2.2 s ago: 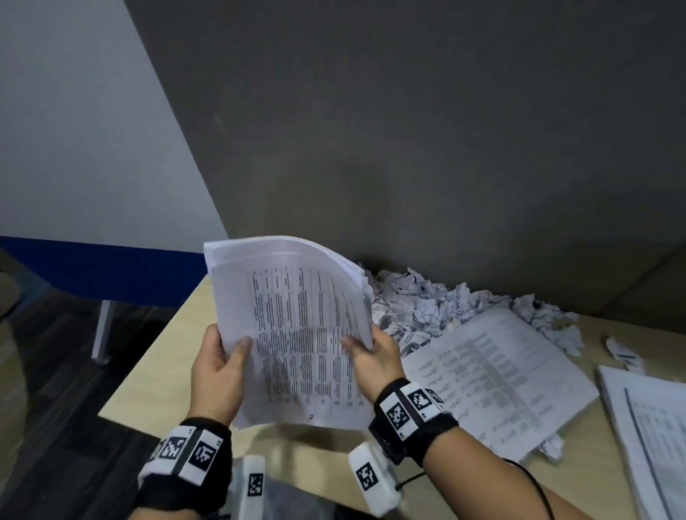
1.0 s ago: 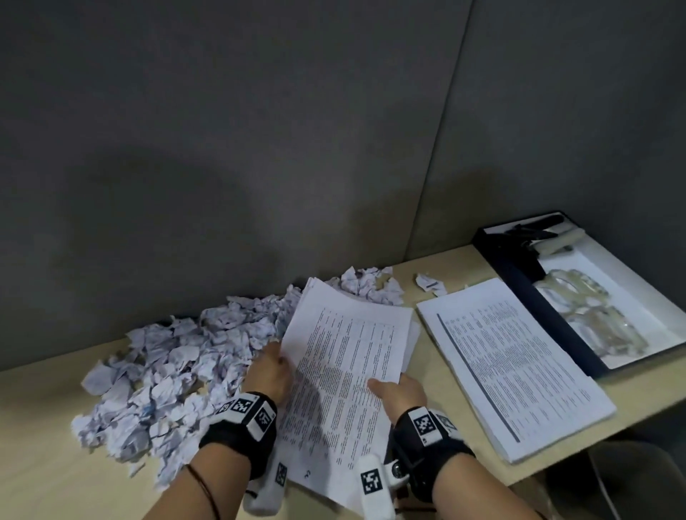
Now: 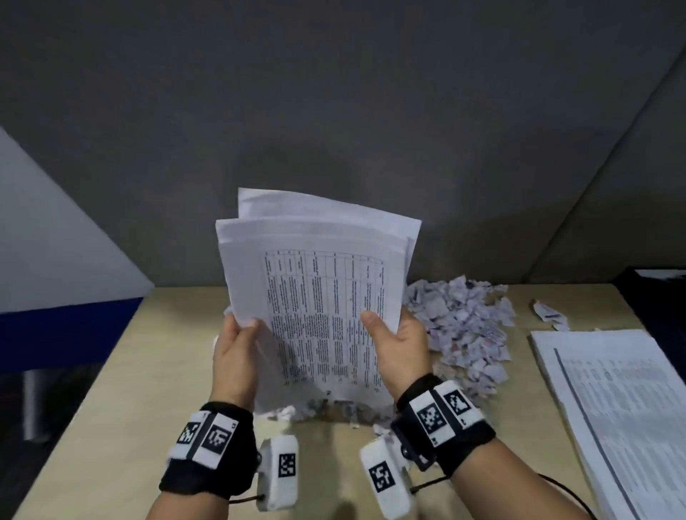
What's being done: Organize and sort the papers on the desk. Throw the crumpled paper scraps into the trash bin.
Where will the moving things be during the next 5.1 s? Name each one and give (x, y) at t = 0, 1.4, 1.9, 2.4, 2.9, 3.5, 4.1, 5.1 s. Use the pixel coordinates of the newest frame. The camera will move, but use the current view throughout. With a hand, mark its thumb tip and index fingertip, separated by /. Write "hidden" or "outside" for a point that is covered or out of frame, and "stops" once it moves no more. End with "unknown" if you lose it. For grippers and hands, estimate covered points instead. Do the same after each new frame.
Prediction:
stack of printed sheets: (316, 316) (166, 410) (304, 328) (503, 357) (606, 404) (617, 424) (618, 426) (634, 400)
left hand: (256, 321)/(262, 309) (122, 448)/(109, 435) (254, 350)/(252, 340) (453, 354)/(454, 338) (551, 393)/(541, 372) (567, 416)/(544, 395) (570, 454)/(564, 428) (448, 351)/(441, 345)
right hand: (365, 309)/(363, 305) (248, 424)/(234, 406) (360, 345)/(358, 329) (593, 384)/(593, 347) outside outside outside (519, 367)/(515, 329)

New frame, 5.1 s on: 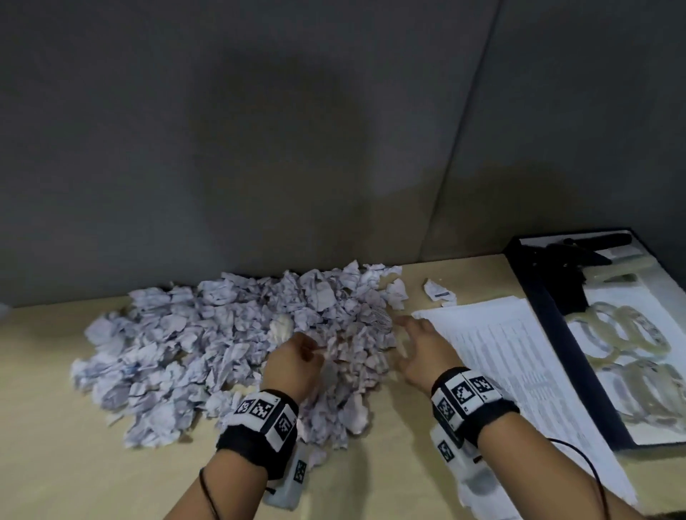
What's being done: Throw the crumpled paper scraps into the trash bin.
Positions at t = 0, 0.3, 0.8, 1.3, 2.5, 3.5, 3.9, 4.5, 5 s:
handful of crumpled paper: hidden hidden hidden (348, 327) (566, 429) outside outside outside outside
left hand: (320, 352)/(316, 345) (287, 409)/(248, 372) (289, 424)/(268, 360) (279, 406)/(279, 351) (464, 400)/(477, 360) outside outside outside (470, 366)/(484, 341)
right hand: (392, 359)/(393, 318) (323, 422)/(329, 332) (317, 361)/(325, 309) (342, 321)/(338, 307) (592, 421)/(586, 424) outside outside outside (533, 420)/(543, 407)

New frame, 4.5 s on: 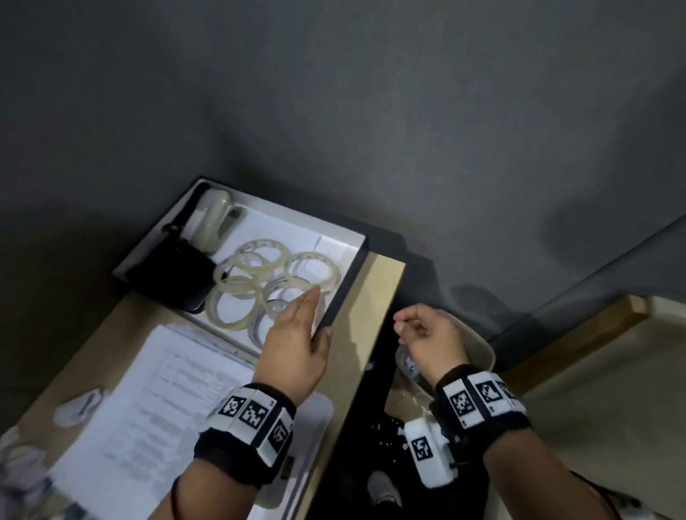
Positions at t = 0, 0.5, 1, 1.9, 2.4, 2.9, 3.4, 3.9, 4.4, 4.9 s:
handful of crumpled paper: hidden hidden hidden outside outside (186, 454) (358, 384) (459, 350) (452, 358) hidden
handful of crumpled paper: hidden hidden hidden outside outside (87, 508) (272, 380) (354, 327) (402, 327) (465, 335)
left hand: (325, 327)/(317, 287) (102, 499)/(98, 452) outside outside outside (82, 517)/(83, 494) (259, 385)/(271, 367) (339, 334)/(353, 316) (385, 333)/(403, 317) (450, 339)/(462, 324)
right hand: (398, 327)/(395, 324) (176, 492)/(172, 470) outside outside outside (166, 452)/(162, 451) (349, 379)/(359, 373) (457, 345)/(458, 340) (476, 336)/(473, 334) (524, 384)/(520, 378)

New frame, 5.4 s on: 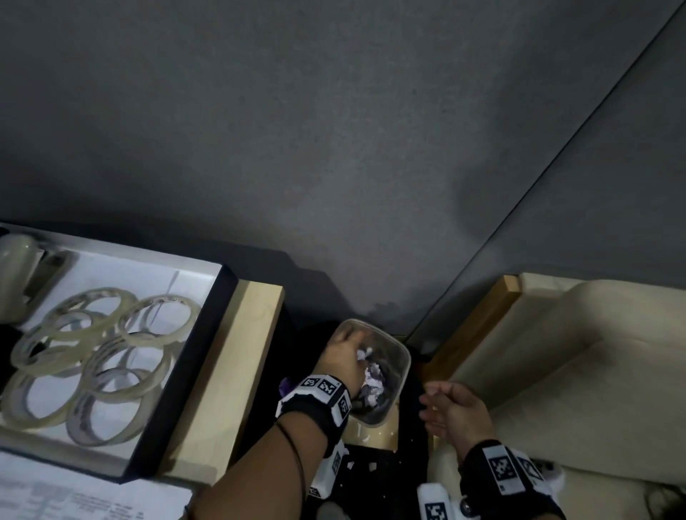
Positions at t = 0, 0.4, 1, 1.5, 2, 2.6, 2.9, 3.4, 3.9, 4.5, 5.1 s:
handful of crumpled paper: hidden hidden hidden hidden hidden outside outside outside outside outside (299, 439)
handful of crumpled paper: hidden hidden hidden hidden hidden hidden hidden outside outside outside (166, 434)
left hand: (358, 361)/(369, 330) (316, 370)/(329, 356) outside outside unknown
right hand: (428, 392)/(424, 389) (366, 381)/(364, 380) outside outside outside outside outside outside outside outside (283, 395)/(280, 410)

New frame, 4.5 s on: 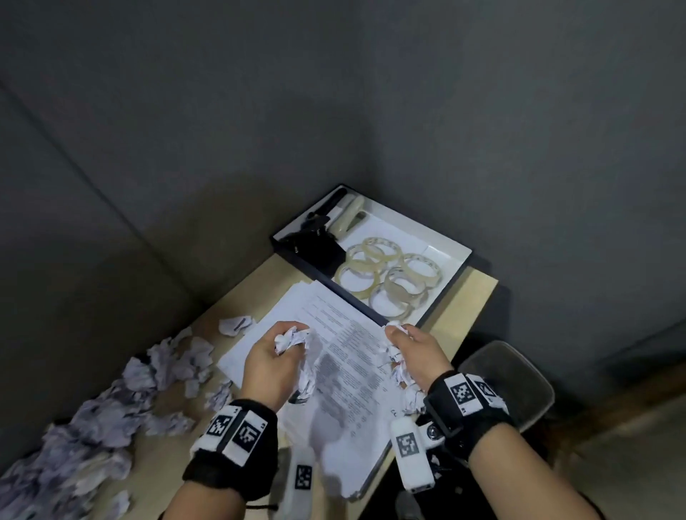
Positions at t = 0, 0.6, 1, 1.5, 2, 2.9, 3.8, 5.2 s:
handful of crumpled paper: (403, 370) (506, 372) (542, 363) (518, 379) hidden hidden hidden hidden
handful of crumpled paper: (297, 354) (459, 318) (470, 308) (501, 322) (546, 347) (541, 381) hidden hidden
left hand: (296, 349)/(309, 337) (460, 311)/(475, 300) (474, 302)/(485, 294) (502, 316)/(517, 309) (552, 337)/(553, 333) (538, 342)/(534, 341) (428, 304)/(436, 308) outside
right hand: (386, 326)/(385, 328) (502, 342)/(496, 350) (541, 345)/(542, 357) (543, 366)/(543, 369) (583, 346)/(585, 344) (597, 402)/(596, 401) (468, 339)/(465, 338) outside/(167, 469)

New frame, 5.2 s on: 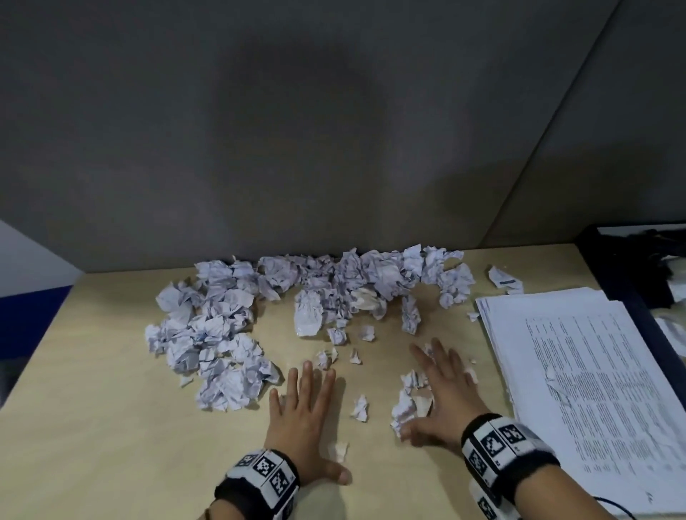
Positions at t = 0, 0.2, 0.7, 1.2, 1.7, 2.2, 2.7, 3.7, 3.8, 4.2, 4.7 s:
small bunch of paper scraps: (409, 402) (402, 396) (372, 370) (327, 363) (311, 348) (345, 375) (330, 351) (547, 351) (581, 363) outside outside
small wad of crumpled paper: hidden hidden hidden (290, 367) (288, 366) (295, 366) (298, 366) (419, 352) (453, 358) (643, 401) outside
left hand: (355, 477)/(327, 370) (358, 441)/(327, 357) (317, 376)/(267, 328) (320, 400)/(271, 337) (302, 382)/(278, 336) (302, 376)/(285, 338) (301, 378)/(290, 341) (422, 363)/(429, 348) (454, 370)/(465, 354) (645, 413)/(667, 396) outside
right hand: (402, 430)/(416, 342) (395, 425)/(397, 341) (388, 375)/(414, 312) (330, 410)/(309, 331) (304, 367)/(304, 349) (337, 404)/(329, 350) (334, 365)/(330, 355) (536, 338)/(540, 359) (572, 349)/(578, 374) outside outside

